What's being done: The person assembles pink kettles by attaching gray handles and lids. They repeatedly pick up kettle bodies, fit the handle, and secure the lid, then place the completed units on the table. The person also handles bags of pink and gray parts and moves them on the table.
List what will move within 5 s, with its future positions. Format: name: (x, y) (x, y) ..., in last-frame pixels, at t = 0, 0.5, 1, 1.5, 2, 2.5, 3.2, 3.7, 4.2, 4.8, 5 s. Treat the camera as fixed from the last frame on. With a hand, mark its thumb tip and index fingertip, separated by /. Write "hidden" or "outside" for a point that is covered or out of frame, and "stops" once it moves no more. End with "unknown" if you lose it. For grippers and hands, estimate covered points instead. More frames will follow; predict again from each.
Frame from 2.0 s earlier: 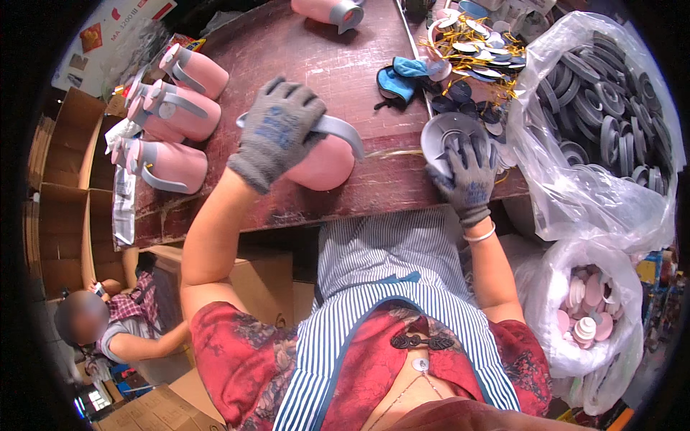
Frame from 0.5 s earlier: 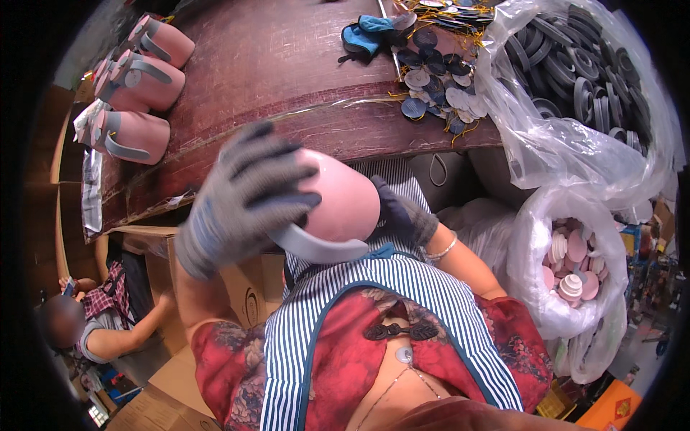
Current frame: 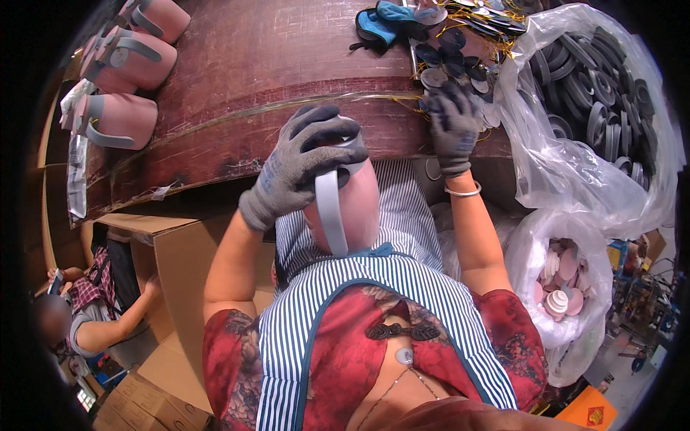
pink kettle with gray handle: (341, 194) (338, 183) (350, 183) (349, 184) (347, 176) (324, 174) (343, 191) (352, 188) (364, 220) stops
round tag with gold string: hidden (377, 162) (382, 172) (384, 183) (346, 175) (287, 138) hidden hidden hidden hidden hidden
pink kettle lid: hidden hidden hidden hidden hidden hidden hidden (581, 231) (415, 237) (404, 223) (396, 224)
left hand: (350, 183)/(366, 155) (346, 198)/(318, 168) (353, 208)/(332, 166) (314, 192)/(315, 182) (315, 187)/(326, 151) (271, 143)/(292, 109) (324, 190)/(333, 142) (334, 191)/(318, 149) (357, 234)/(362, 198) (352, 220)/(358, 180) (357, 221)/(362, 180)
right hand: (435, 108)/(443, 89) (396, 151)/(389, 140) (406, 173)/(394, 156) (413, 177)/(388, 162) (350, 173)/(357, 128) (314, 215)/(307, 164) (537, 252)/(551, 237) (576, 240)/(598, 223) (452, 228)/(415, 191) (411, 242)/(393, 191) (397, 248)/(382, 178)

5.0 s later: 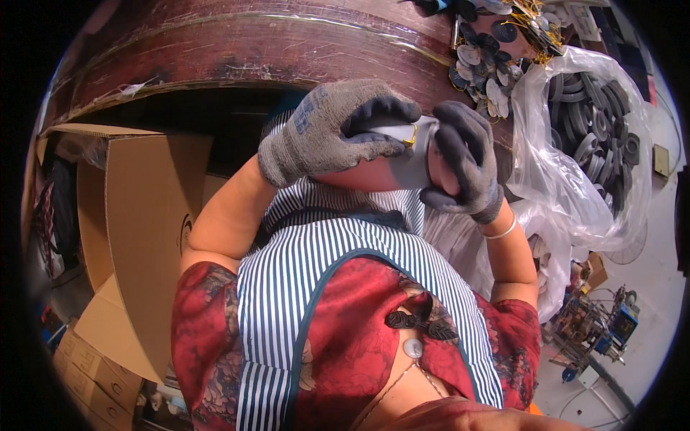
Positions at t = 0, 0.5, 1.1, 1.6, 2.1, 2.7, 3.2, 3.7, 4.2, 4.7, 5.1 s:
pink kettle with gray handle: (375, 159) (369, 140) (360, 136) (140, 44) hidden hidden hidden hidden hidden hidden hidden
pink kettle with gray handle: outside outside outside outside outside outside outside outside (382, 188) (395, 172) (378, 136)
pink kettle lid: (442, 166) (458, 139) (236, 0) hidden hidden hidden hidden hidden hidden hidden hidden
pink kettle lid: hidden hidden hidden hidden hidden hidden hidden (563, 233) (446, 164) (447, 144) (461, 126)
left hand: (397, 153)/(415, 112) (448, 161)/(459, 127) (425, 162)/(439, 123) unknown
right hand: (419, 195)/(436, 117) (437, 140)/(448, 96) (434, 108)/(435, 76) (434, 101)/(444, 76) (385, 95)/(397, 70) (398, 92)/(410, 73) (513, 243)/(530, 247) (547, 225)/(587, 225) (423, 194)/(442, 112) (450, 143)/(451, 86) (451, 110)/(453, 78)

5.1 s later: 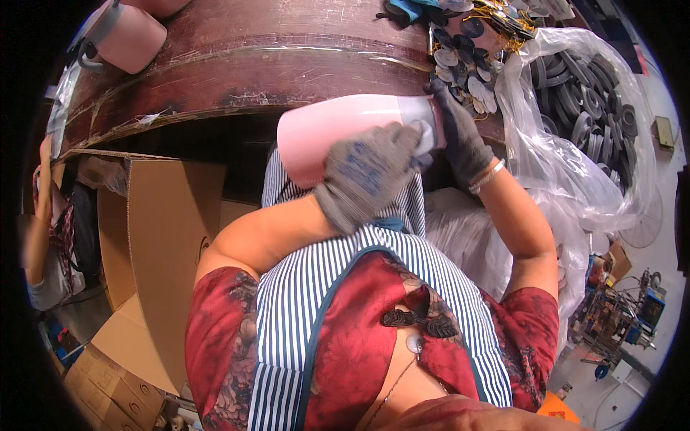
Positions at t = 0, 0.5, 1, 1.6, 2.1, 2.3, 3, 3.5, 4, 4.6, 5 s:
pink kettle with gray handle: (350, 135) (367, 169) (365, 127) (368, 100) (356, 128) (359, 124) (352, 86) (339, 86) (389, 115) (344, 117) (309, 113)
pink kettle lid: (439, 122) (434, 174) (385, 68) (366, 55) (366, 62) (362, 61) (358, 42) (346, 46) (356, 52) hidden hidden
round tag with gold string: hidden hidden hidden (459, 76) (387, 95) (386, 94) (373, 79) (328, 40) hidden hidden hidden
left hand: (415, 150)/(412, 114) (388, 136)/(389, 111) (342, 105)/(339, 87) (332, 106)/(339, 108) (343, 144)/(346, 109) (362, 126)/(358, 97) (325, 78)/(344, 76) (289, 37)/(330, 23) (328, 94)/(341, 69) (283, 77)/(290, 51) (242, 77)/(238, 63)
right hand: (427, 108)/(424, 79) (435, 173)/(407, 129) (437, 65)/(450, 46) (474, 87)/(466, 77) (391, 105)/(404, 89) (389, 109)/(402, 93) (395, 82)/(394, 63) (347, 125)/(361, 57) (365, 73)/(352, 59) (545, 130)/(547, 112) (575, 116)/(587, 108)

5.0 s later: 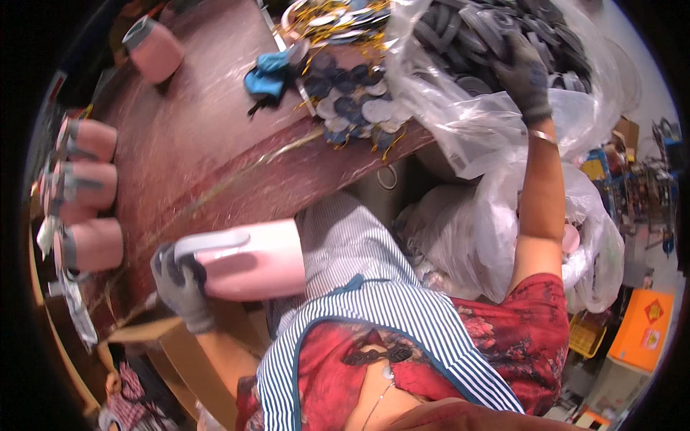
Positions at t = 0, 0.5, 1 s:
pink kettle with gray handle: (243, 262) (235, 275) (245, 255)
gray round kettle base: (491, 32) (295, 188) (264, 194)
left hand: (186, 256)/(177, 245) (181, 301)/(177, 297) (184, 279)/(186, 276)
right hand: (488, 59)/(493, 41) (304, 230)/(291, 190) (294, 229)/(288, 187)

